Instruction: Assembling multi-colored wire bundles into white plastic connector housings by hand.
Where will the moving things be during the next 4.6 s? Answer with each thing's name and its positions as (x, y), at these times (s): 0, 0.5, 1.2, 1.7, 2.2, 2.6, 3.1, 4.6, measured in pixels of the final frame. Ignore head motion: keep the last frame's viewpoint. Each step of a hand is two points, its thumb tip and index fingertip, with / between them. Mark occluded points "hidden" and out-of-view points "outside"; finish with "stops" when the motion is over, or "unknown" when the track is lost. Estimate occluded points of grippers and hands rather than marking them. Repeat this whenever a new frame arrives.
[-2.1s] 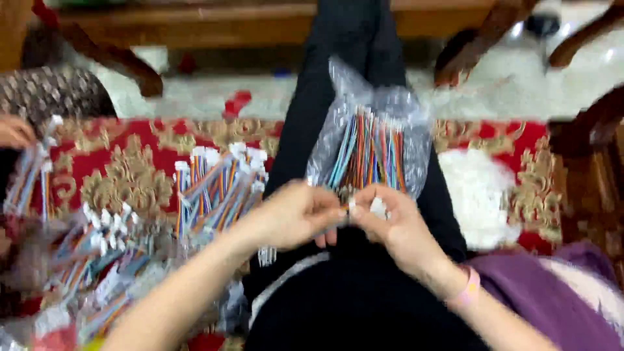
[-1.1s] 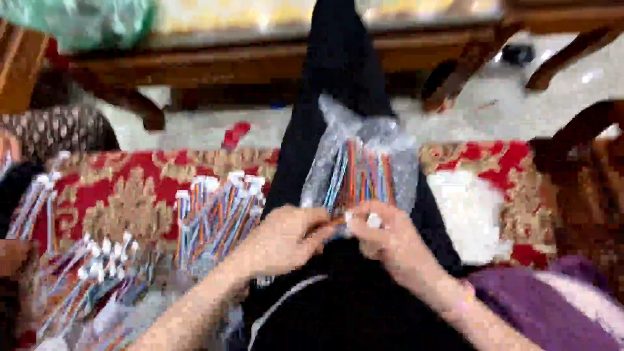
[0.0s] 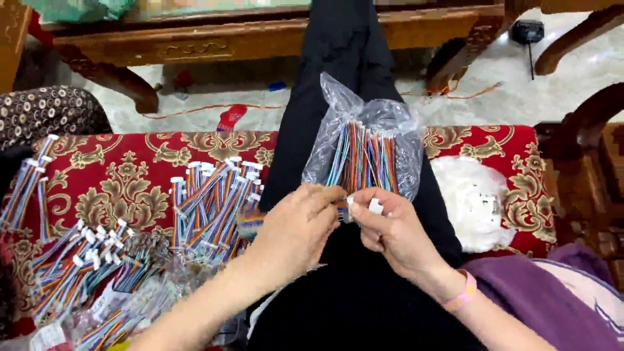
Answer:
multi-colored wire bundle: (297, 214) (296, 202) (230, 197) hidden hidden hidden hidden hidden
white plastic connector housing: (350, 205) (336, 186) hidden hidden hidden hidden hidden hidden
small bunch of white connector housings: (375, 206) (382, 195) hidden hidden (434, 215) hidden hidden hidden
left hand: (340, 220)/(336, 217) (315, 205)/(311, 188) (252, 179)/(246, 169) (377, 214)/(375, 202) (382, 229)/(386, 204) (369, 207)/(343, 168) (374, 227)/(341, 198) (369, 206)/(366, 197)
right hand: (352, 209)/(348, 205) (361, 188)/(352, 188) (386, 173)/(366, 174) (440, 187)/(437, 203) (402, 216)/(406, 221) (387, 197)/(392, 204) (364, 179)/(385, 203) (396, 190)/(389, 201)

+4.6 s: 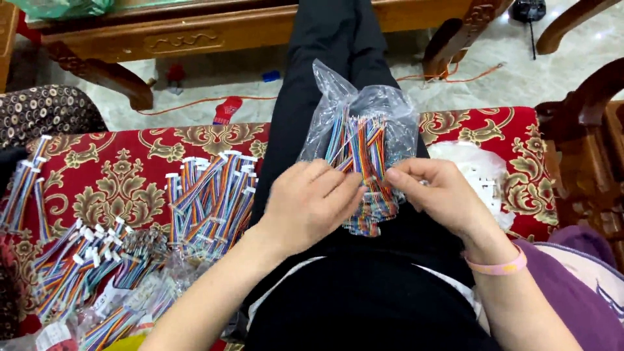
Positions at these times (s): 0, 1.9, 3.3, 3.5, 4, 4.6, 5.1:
multi-colored wire bundle: hidden (321, 151) (326, 206) (324, 208) (324, 213) (328, 211) (323, 213)
left hand: (360, 189)/(357, 179) (339, 160)/(350, 150) (353, 195)/(358, 197) (353, 197)/(358, 200) (353, 197)/(354, 207) (345, 199)/(354, 213) (351, 185)/(353, 204)
right hand: (391, 172)/(384, 184) (344, 205)/(332, 187) (357, 148)/(356, 178) (353, 151)/(360, 183) (343, 161)/(348, 186) (346, 158)/(355, 190) (352, 163)/(339, 172)

